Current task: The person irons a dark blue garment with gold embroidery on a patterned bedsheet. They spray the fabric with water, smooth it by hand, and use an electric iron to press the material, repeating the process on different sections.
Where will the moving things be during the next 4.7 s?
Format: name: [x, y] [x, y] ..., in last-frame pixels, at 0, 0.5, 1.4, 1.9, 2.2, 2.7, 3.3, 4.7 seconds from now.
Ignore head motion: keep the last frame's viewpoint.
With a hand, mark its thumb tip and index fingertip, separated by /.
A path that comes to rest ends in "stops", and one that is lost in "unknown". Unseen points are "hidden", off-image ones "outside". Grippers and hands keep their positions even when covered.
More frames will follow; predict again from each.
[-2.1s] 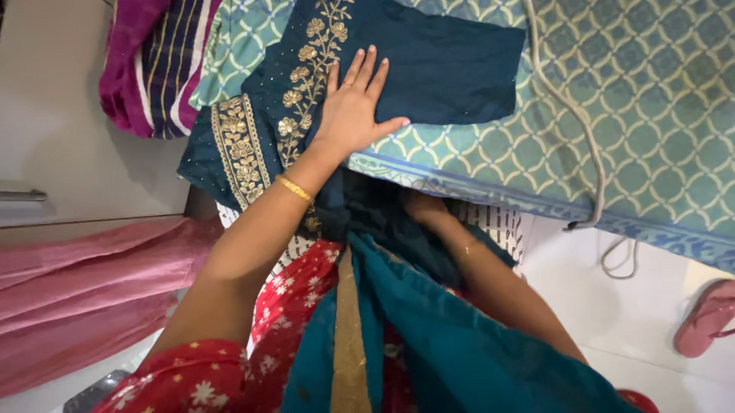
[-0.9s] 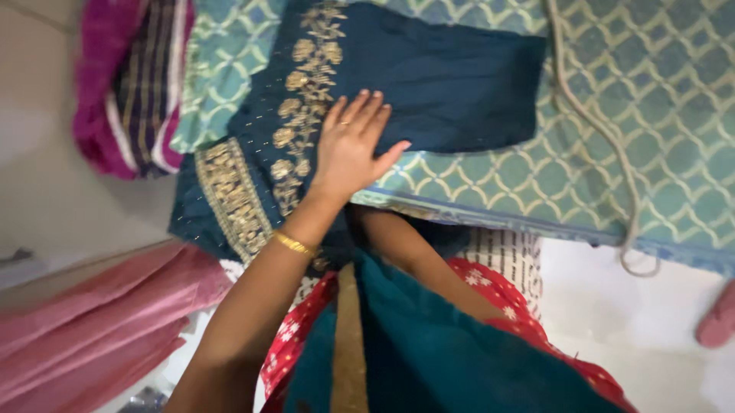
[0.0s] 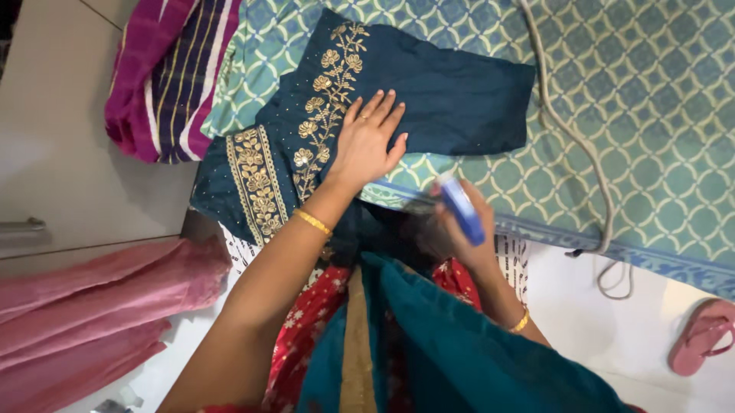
spray bottle with blue nozzle: [458, 213] [479, 197] [416, 231] [368, 222] [380, 222] [399, 220] [420, 219] [398, 197]
left hand: [403, 137]/[401, 106] [407, 135]/[395, 91] [400, 130]/[391, 97] [401, 131]/[393, 101] [401, 132]/[394, 104] [401, 135]/[395, 108] [385, 239]/[381, 229] [340, 248]/[339, 249]
right hand: [441, 207]/[437, 191] [464, 185]/[465, 185] [398, 223]/[405, 219] [362, 231]/[366, 212] [368, 214]/[375, 197] [358, 201]/[357, 178] [427, 231]/[428, 213] [417, 197]/[409, 182]

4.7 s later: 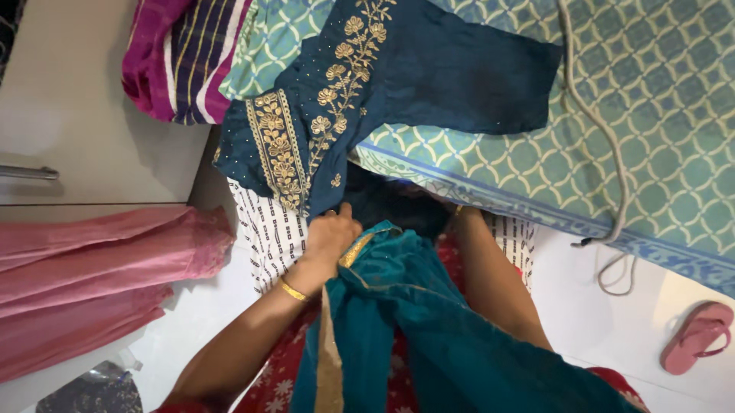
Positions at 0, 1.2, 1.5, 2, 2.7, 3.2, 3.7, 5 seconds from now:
dark blue garment with gold embroidery: [356, 103] [363, 98] [363, 94] [374, 109] [385, 107] [383, 117] [383, 117] [370, 117]
spray bottle with blue nozzle: [404, 187] [385, 180] hidden hidden hidden hidden hidden [400, 203]
black, red and yellow electric iron: hidden hidden hidden hidden outside outside [541, 65] [495, 75]
left hand: [346, 227]/[344, 228] [360, 240]/[376, 239] [368, 248]/[371, 240] [406, 180]/[427, 172] [449, 71]/[442, 19] [452, 74]/[446, 21] [386, 50]/[381, 2] [394, 159]/[401, 150]
right hand: [424, 188]/[417, 173] [383, 190]/[382, 165] [379, 177]/[377, 156] [437, 207]/[427, 210] [509, 69]/[569, 50] outside [550, 33]/[558, 16] [502, 33]/[510, 17]

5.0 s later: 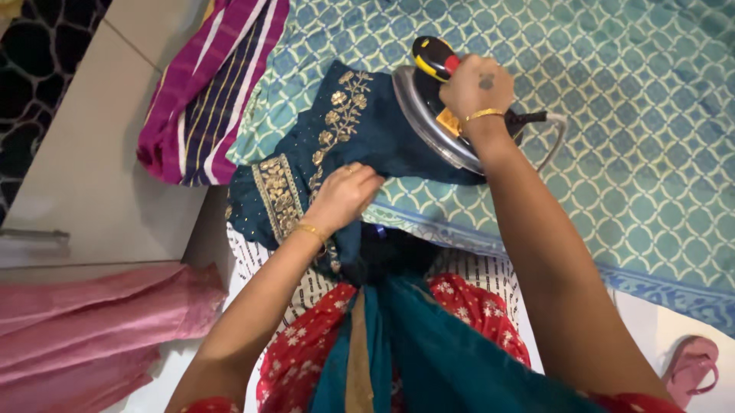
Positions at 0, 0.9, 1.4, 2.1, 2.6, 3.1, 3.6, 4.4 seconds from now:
black, red and yellow electric iron: [454, 115] [456, 120] [448, 156] [444, 120] [419, 137] [419, 110] [417, 109] [425, 174]
left hand: [375, 189]/[381, 181] [372, 182]/[373, 173] [363, 183]/[362, 177] [364, 186]/[363, 181] [362, 189]/[364, 183] stops
right hand: [456, 82]/[460, 69] [453, 103]/[461, 88] [449, 147]/[454, 134] [441, 83]/[460, 72] [402, 94]/[412, 106] [405, 65]/[418, 78] [405, 66]/[413, 78] [401, 141]/[418, 161]

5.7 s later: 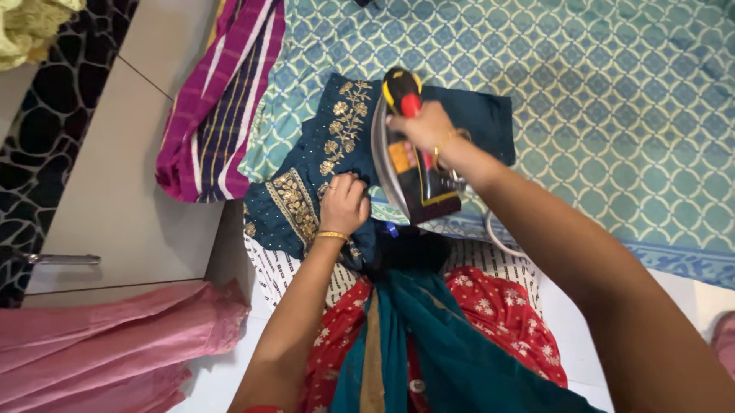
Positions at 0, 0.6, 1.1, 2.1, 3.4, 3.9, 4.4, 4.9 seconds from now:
dark blue garment with gold embroidery: [354, 164] [353, 163] [355, 158] [364, 154] [298, 275] [333, 157] [329, 146] [327, 147]
black, red and yellow electric iron: [415, 151] [413, 122] [474, 137] [576, 121] [572, 115] stops
left hand: [363, 195]/[363, 184] [360, 194]/[360, 185] [367, 185]/[364, 181] [389, 183]/[380, 143] [117, 202]/[139, 148] [376, 193]/[375, 167] [205, 124]/[190, 101] [252, 203]/[241, 202]
right hand: [387, 121]/[401, 130] [390, 87]/[403, 94] [455, 106]/[466, 105] [573, 89]/[601, 78] [594, 174]/[595, 165] [474, 155]/[487, 138] [478, 153]/[476, 146] [478, 153]/[479, 142]

